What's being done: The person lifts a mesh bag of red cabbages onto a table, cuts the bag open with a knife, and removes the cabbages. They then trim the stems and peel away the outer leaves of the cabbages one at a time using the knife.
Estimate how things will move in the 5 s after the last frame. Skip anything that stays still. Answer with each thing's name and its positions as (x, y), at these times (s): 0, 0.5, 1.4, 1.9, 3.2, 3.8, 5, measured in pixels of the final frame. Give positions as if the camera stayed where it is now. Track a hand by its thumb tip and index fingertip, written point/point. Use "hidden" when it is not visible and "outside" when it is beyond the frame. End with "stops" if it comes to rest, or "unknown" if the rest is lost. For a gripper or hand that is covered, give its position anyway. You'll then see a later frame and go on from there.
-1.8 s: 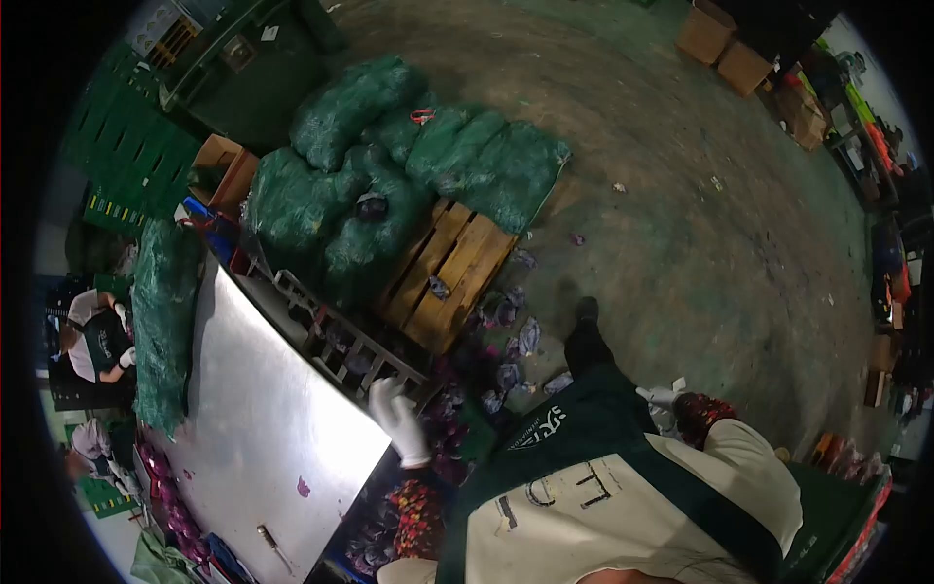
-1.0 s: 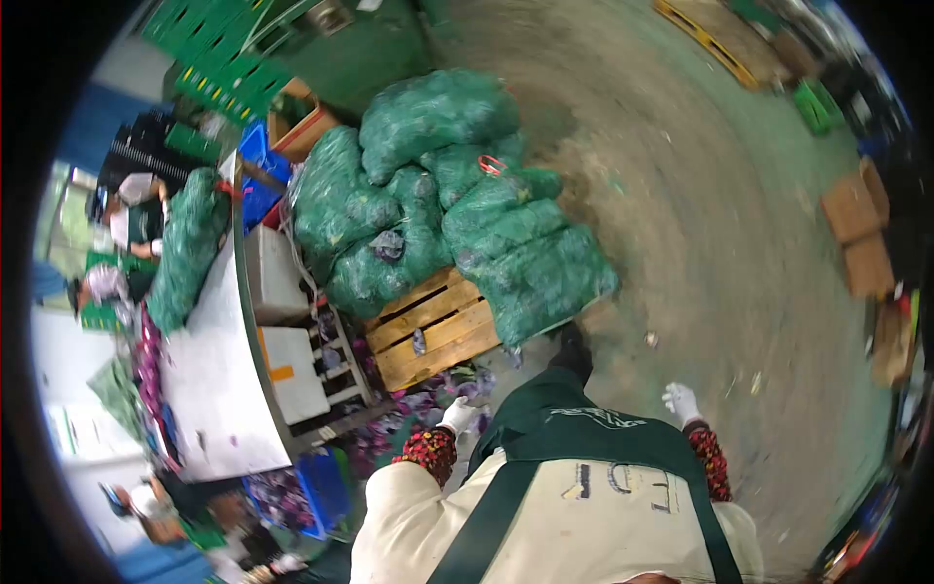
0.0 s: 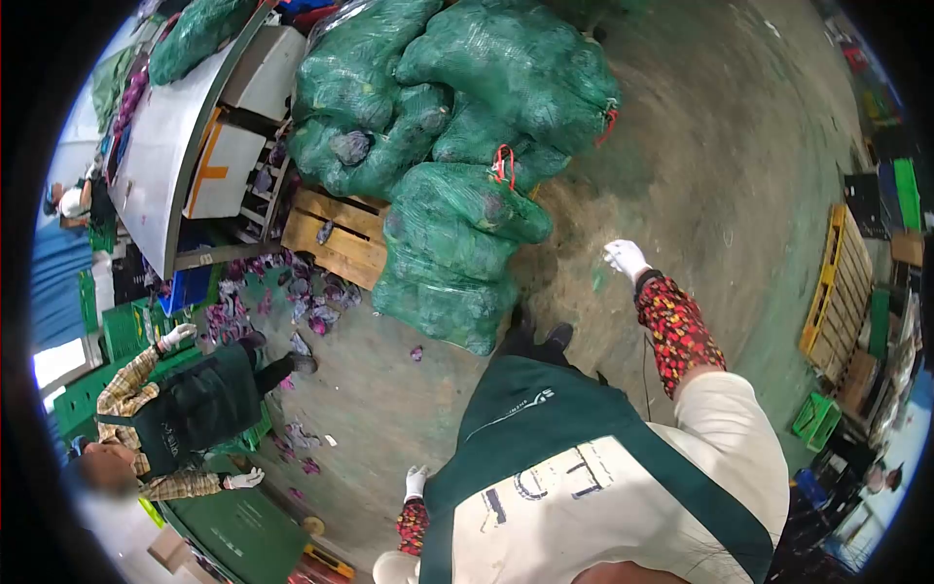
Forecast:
green mesh bag of red cabbages: (452, 255) (452, 255) (431, 228) (420, 233) (152, 192) (172, 48) (172, 48)
left hand: (425, 459)/(418, 455) (455, 281)/(453, 271) (505, 225)/(513, 211) (493, 206)/(497, 198) (205, 110)/(201, 111) (181, 71)/(191, 69) (258, 81)/(267, 85)
right hand: (600, 248)/(600, 251) (528, 179)/(532, 186) (478, 166)/(476, 171) (504, 171)/(493, 173) (191, 94)/(193, 101) (198, 25)/(196, 16) (410, 235)/(419, 249)

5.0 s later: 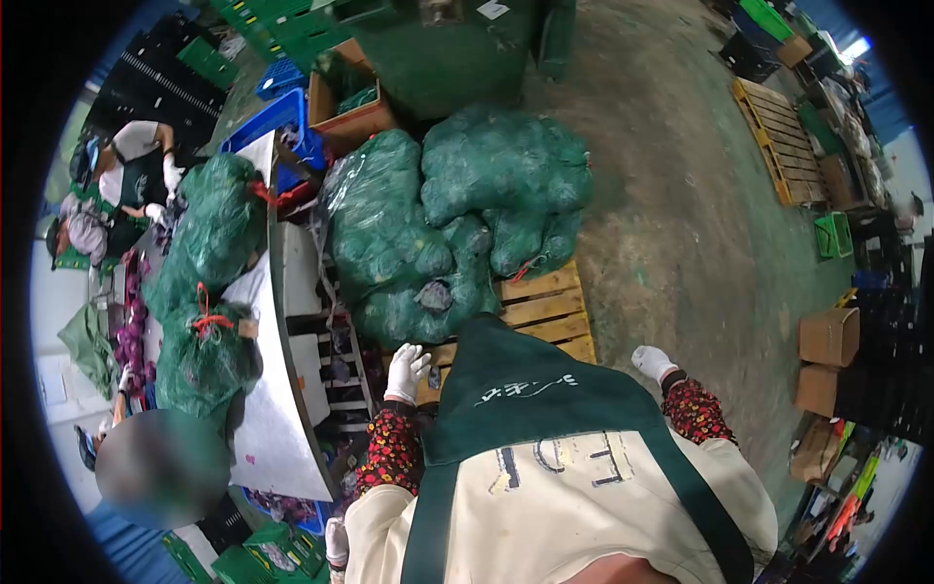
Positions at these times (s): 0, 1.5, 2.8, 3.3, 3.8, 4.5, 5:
large green mesh bag of red cabbages: (506, 164) (506, 164) (508, 168) (515, 150) (520, 139) (533, 183) (536, 198)
left hand: (410, 346)/(409, 341) (594, 206)/(600, 202) (590, 196)/(585, 189) (594, 167)/(588, 157) (606, 137)/(599, 133) (628, 152)/(619, 150) (639, 197)/(631, 197)
right hand: (629, 356)/(634, 358) (583, 140)/(581, 156) (592, 143)/(599, 145) (595, 119)/(598, 123) (593, 100)/(599, 102) (586, 140)/(585, 150) (602, 157)/(599, 167)

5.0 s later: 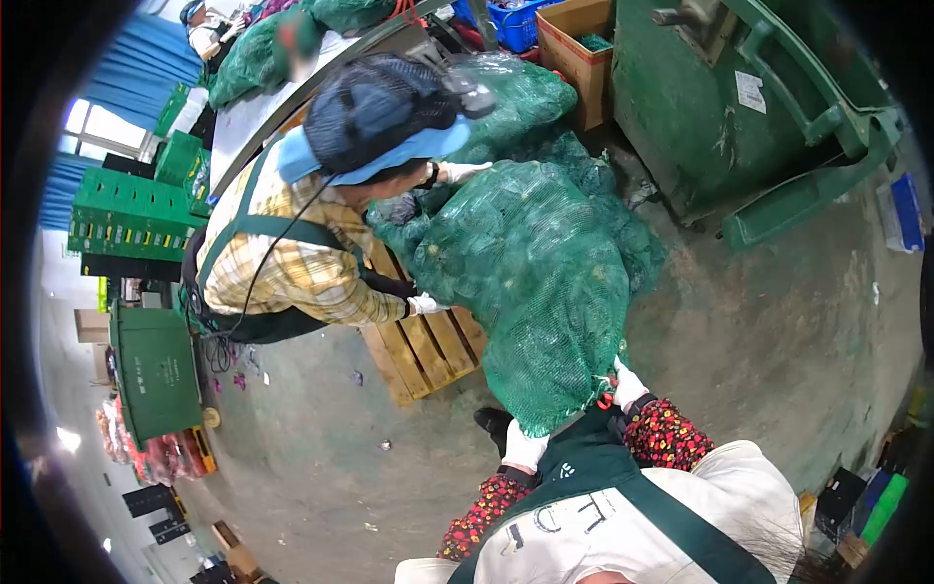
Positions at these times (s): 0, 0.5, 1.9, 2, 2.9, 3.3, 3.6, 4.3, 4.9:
large green mesh bag of red cabbages: (533, 285) (523, 291) (284, 165) (269, 103) (323, 14) (316, 19) (319, 19) (364, 0) (364, 0)
left hand: (544, 423)/(542, 412) (507, 431)/(512, 422) (266, 222)/(268, 184) (227, 86)/(236, 69) (281, 173)/(291, 171) (288, 169)/(297, 164) (274, 200)/(283, 195) (253, 353)/(258, 348) (243, 360)/(243, 354)
right hand: (610, 358)/(598, 359) (584, 402)/(587, 377) (331, 171)/(323, 158) (318, 57)/(313, 56) (303, 29)/(297, 7) (328, 20)/(308, 5) (329, 25)/(322, 8) (509, 387)/(521, 389) (337, 294)/(347, 299)

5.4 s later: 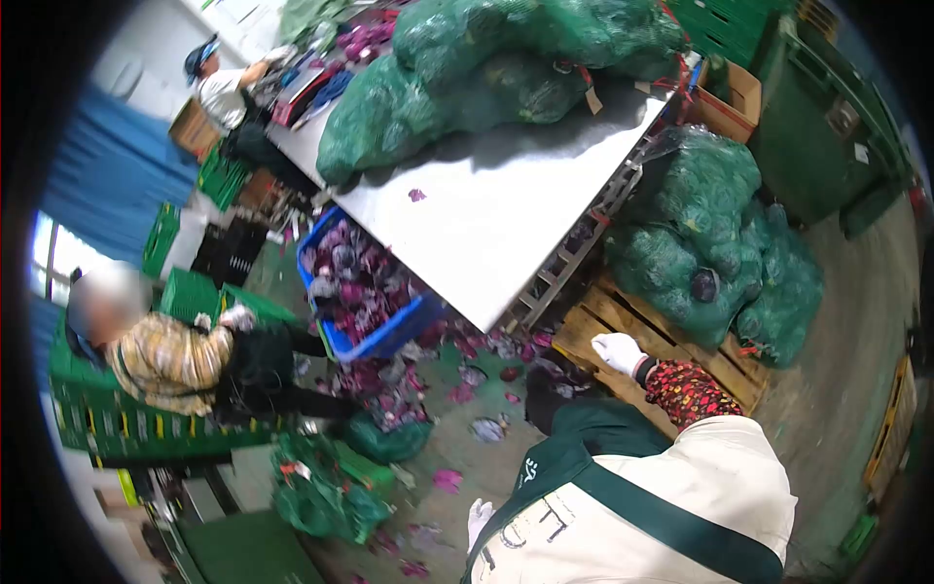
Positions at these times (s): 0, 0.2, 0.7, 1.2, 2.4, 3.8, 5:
knife: hidden hidden (296, 159) (296, 159) hidden (406, 90) (375, 69)
left hand: (489, 506)/(483, 500) (413, 448)/(407, 439) (346, 312)/(344, 300) (315, 180)/(315, 174) (387, 233)/(396, 221) (328, 201)/(320, 193) (349, 215)/(350, 197)
right hand: (594, 344)/(597, 345) (533, 316)/(536, 317) (436, 209)/(441, 207) (387, 105)/(384, 82) (402, 243)/(406, 232) (404, 94)/(405, 87) (383, 89)/(364, 68)

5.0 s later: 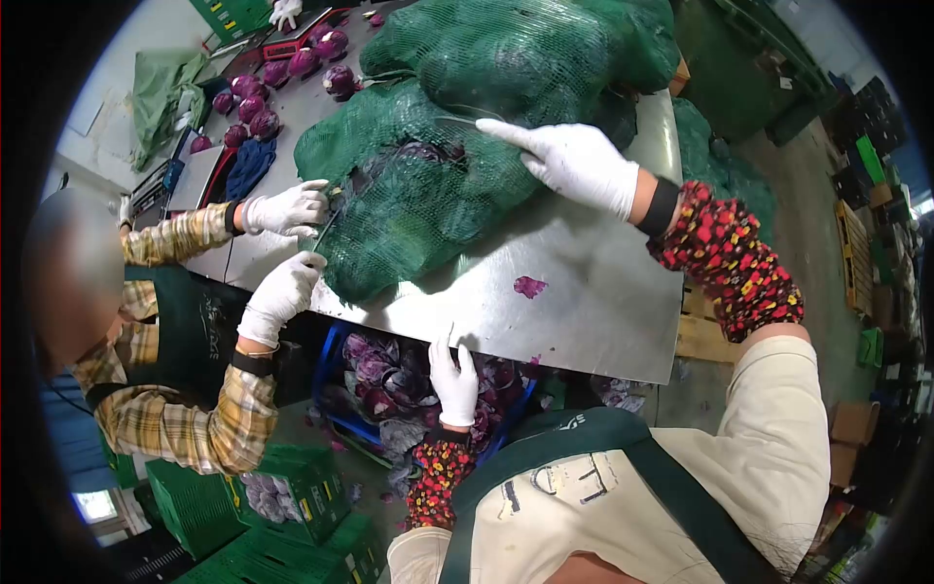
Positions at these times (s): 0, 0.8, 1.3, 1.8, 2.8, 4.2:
green mesh bag of red cabbages: (416, 187) (408, 199) (426, 193) (406, 221) (419, 198) (419, 182)
large green mesh bag of red cabbages: (525, 55) (525, 55) (525, 55) (525, 55) (545, 34) (538, 41)
knife: (474, 121) (620, 268) (637, 279) (618, 183) (443, 28) (478, 145)
left hand: (461, 349)/(449, 325) (490, 165)/(439, 172) (499, 215)/(489, 232) (454, 285)/(447, 300) (469, 291)/(465, 295) (515, 158)/(507, 165)
right hand: (535, 162)/(489, 124) (660, 284)/(664, 273) (670, 305)/(675, 296) (658, 205)/(671, 195) (475, 47)/(481, 41) (513, 121)/(517, 118)

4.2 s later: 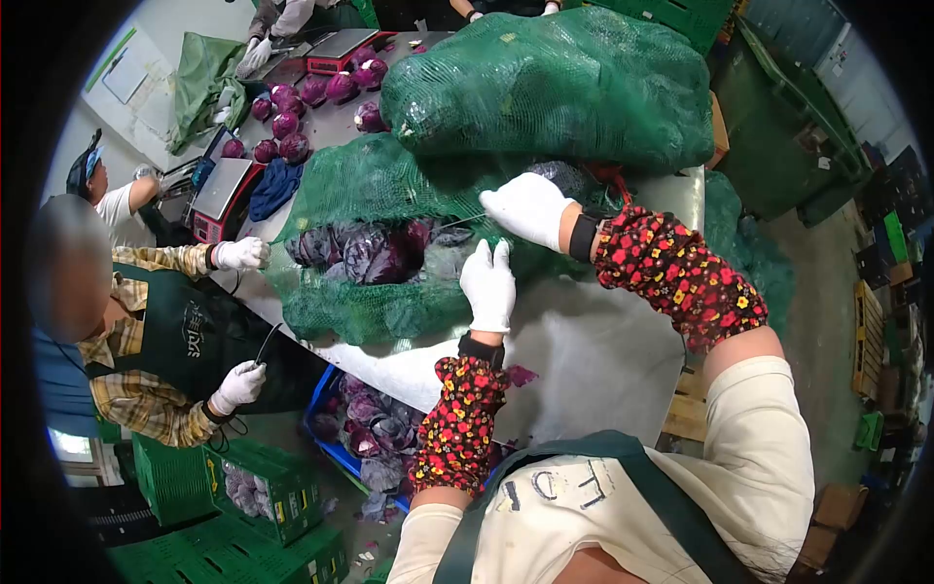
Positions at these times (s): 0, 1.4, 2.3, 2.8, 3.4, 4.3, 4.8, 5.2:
green mesh bag of red cabbages: (409, 245) (490, 249) (510, 249) (529, 252) stops
knife: (467, 220) hidden (717, 359) (620, 200) (610, 357) (650, 348) (613, 408) (615, 392)
red cabbage: hidden (592, 239) (592, 239) (591, 238) (550, 366) (582, 404) (585, 397) (584, 393)
left hand: (497, 244)/(490, 248) (546, 443)/(546, 430) (616, 340)/(599, 308) (591, 354)/(584, 334) (570, 398)/(531, 348) (607, 441)/(594, 382) (623, 419)/(596, 365) (621, 409)/(597, 359)
right hand: (497, 209)/(503, 206) (638, 213)/(640, 211) (718, 379)/(720, 380) (620, 225)/(622, 209) (603, 370)/(598, 345) (650, 371)/(656, 351) (630, 423)/(639, 420) (634, 400)/(634, 394)

